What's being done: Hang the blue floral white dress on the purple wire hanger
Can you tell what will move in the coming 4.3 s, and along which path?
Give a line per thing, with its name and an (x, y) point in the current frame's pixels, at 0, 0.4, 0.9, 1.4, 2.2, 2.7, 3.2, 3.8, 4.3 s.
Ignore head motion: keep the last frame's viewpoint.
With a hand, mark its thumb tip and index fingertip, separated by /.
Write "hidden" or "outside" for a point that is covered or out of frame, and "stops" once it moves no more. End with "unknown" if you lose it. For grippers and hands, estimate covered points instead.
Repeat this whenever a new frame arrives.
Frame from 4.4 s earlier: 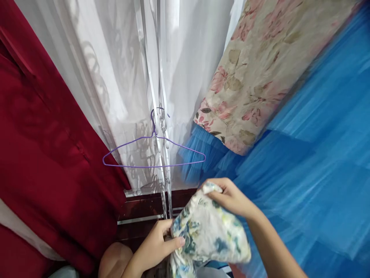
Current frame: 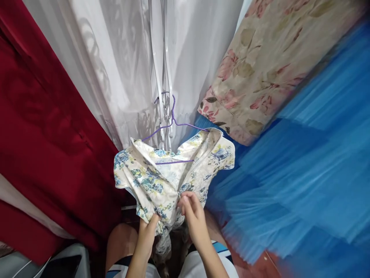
white dress with blue floral print: (166, 189) (165, 192) (168, 192) (179, 169) (176, 176) (183, 171) (189, 178) (203, 207) (212, 239)
left hand: (158, 212)/(152, 200) (155, 217)/(149, 207) (153, 214)/(138, 207) (179, 197)/(180, 199) (169, 149)/(170, 140) (127, 131)/(128, 130) (151, 174)/(152, 174) (192, 193)/(195, 182) (170, 228)/(161, 232)

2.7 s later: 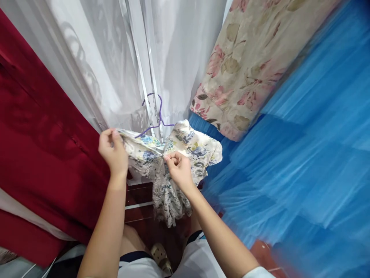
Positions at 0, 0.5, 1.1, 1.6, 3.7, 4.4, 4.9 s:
white dress with blue floral print: (172, 170) (182, 176) (191, 203) (198, 232) (166, 184) hidden hidden
left hand: (116, 135)/(117, 133) (145, 173)/(146, 173) (181, 190)/(184, 180) (162, 224)/(154, 229) (109, 160)/(115, 157) unknown
right hand: (165, 157)/(166, 162) (191, 182)/(191, 187) (182, 204)/(180, 207) (215, 209)/(225, 208) unknown

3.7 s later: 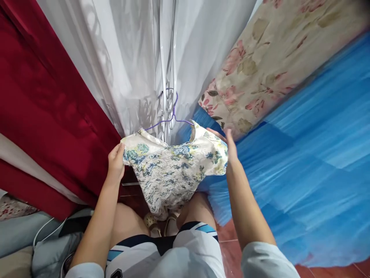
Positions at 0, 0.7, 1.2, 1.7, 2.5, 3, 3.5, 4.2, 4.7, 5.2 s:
white dress with blue floral print: (171, 170) hidden hidden (154, 171) (160, 161) (158, 158) (154, 157) (172, 170) (192, 194) (177, 173)
purple wire hanger: (173, 125) hidden hidden (163, 125) stops

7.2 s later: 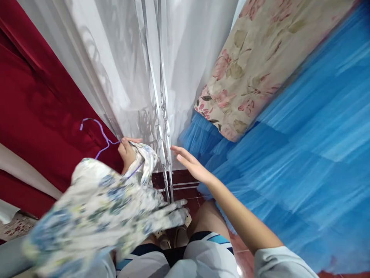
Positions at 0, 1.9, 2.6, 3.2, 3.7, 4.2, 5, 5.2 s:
white dress with blue floral print: (107, 212) (158, 174) (160, 175) (176, 169) (171, 163) (172, 166) (182, 165) (191, 163)
purple wire hanger: (110, 148) (170, 133) stops
right hand: (179, 157)/(171, 148) (167, 179)/(170, 182) (170, 180)/(172, 182) (173, 189)/(174, 193) (173, 142)/(174, 150) (173, 142)/(174, 147) (178, 174)/(179, 176) (175, 184)/(175, 178)

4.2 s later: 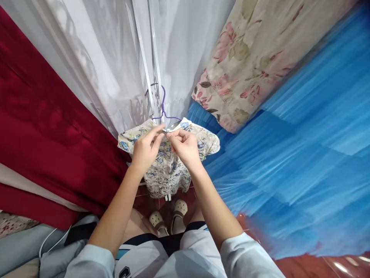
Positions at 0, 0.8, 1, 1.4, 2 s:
white dress with blue floral print: (166, 161) (178, 159) (187, 157) (195, 166) (185, 190)
left hand: (161, 138)/(163, 130) (142, 163)/(145, 166) (179, 175)/(181, 179) (199, 167)/(204, 155) (152, 181)/(150, 180)
right hand: (168, 134)/(169, 140) (174, 169)/(175, 170) (171, 179)/(170, 173) (210, 170)/(194, 179) (205, 181)/(201, 172)

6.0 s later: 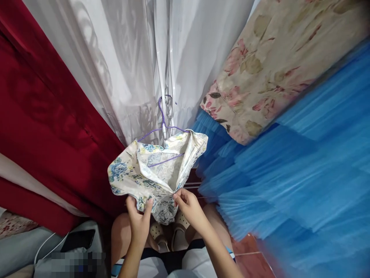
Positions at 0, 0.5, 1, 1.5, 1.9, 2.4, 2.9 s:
white dress with blue floral print: (157, 178) (165, 172) (160, 176) (161, 172) (159, 165) (181, 180) (203, 206)
left hand: (147, 202)/(137, 194) (170, 198)/(171, 202) (155, 164)/(156, 151) (159, 146)/(160, 147) (106, 143)/(111, 144) unknown
right hand: (174, 195)/(176, 204) (171, 165)/(176, 176) (166, 152)/(168, 158) (161, 151)/(166, 156) (161, 165)/(166, 171) (170, 184)/(172, 171) (212, 179)/(213, 182)

